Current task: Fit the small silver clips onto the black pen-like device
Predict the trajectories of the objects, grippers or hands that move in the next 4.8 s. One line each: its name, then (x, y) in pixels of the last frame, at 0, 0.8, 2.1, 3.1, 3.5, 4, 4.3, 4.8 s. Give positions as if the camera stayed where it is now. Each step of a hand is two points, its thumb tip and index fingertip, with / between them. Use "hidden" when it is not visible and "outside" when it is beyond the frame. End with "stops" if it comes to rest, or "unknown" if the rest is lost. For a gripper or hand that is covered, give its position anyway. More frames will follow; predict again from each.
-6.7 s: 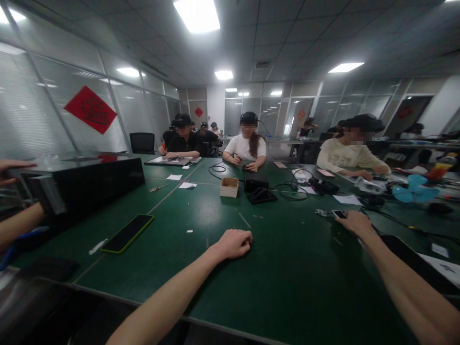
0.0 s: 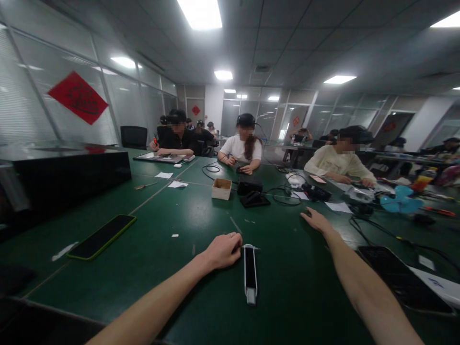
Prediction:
bunch of small silver clips: (317, 221) (317, 221) (317, 221) (317, 221) (317, 221) (317, 221) (317, 221) (302, 237)
right hand: (301, 213)/(306, 208) (283, 236)/(279, 228) (299, 242)/(296, 243) (262, 250)/(257, 249) (262, 253)/(258, 250) (257, 252)/(253, 250) (257, 253)/(253, 249) (265, 248)/(261, 241)

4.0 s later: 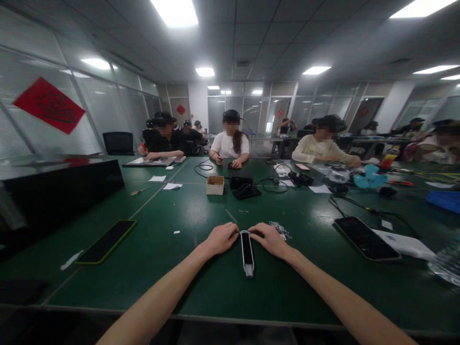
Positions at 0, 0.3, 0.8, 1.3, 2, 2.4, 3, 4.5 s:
right hand: (251, 235)/(248, 234) (251, 236)/(248, 233) (258, 231)/(254, 226) (276, 222)/(273, 223) (274, 224)/(276, 225) (278, 223)/(277, 224) (270, 221)/(271, 223) (254, 235)/(250, 231)

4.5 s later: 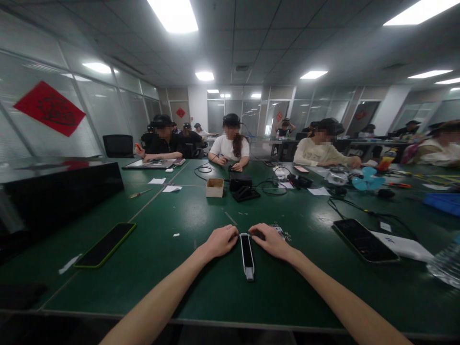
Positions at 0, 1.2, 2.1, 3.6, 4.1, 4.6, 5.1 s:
right hand: (254, 237)/(249, 233) (253, 238)/(249, 232) (275, 224)/(271, 225) (273, 218)/(275, 222) (256, 232)/(257, 236) (254, 233)/(256, 237) (254, 237)/(255, 238)

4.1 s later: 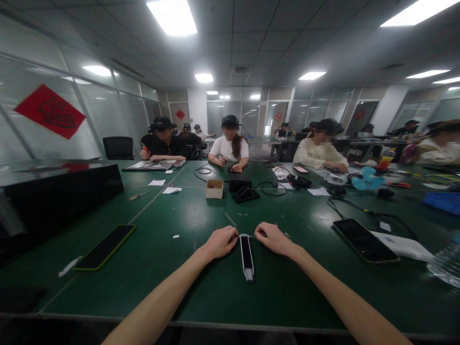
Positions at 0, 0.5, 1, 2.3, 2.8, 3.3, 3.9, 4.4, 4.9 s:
bunch of small silver clips: hidden hidden hidden hidden (276, 235) (276, 233) (296, 232) hidden hidden
right hand: (256, 233)/(256, 237) (254, 234)/(255, 238) (254, 238)/(254, 239) (258, 234)/(256, 231) (279, 232)/(274, 230) (278, 230)/(277, 232) (302, 227)/(300, 228) (292, 231)/(291, 233) (290, 238)/(292, 239)

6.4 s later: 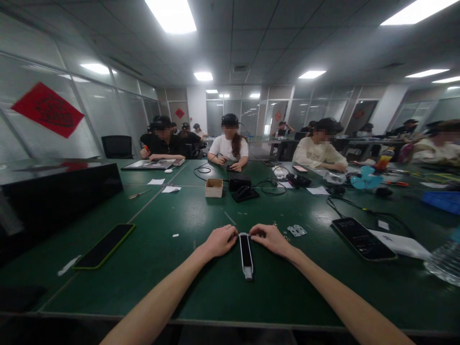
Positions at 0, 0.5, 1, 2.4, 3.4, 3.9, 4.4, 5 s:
right hand: (253, 238)/(250, 235) (253, 237)/(249, 235) (251, 237)/(248, 235) (251, 238)/(248, 234) (250, 237)/(249, 235) (251, 237)/(249, 236) (258, 234)/(255, 227) (289, 236)/(287, 237)

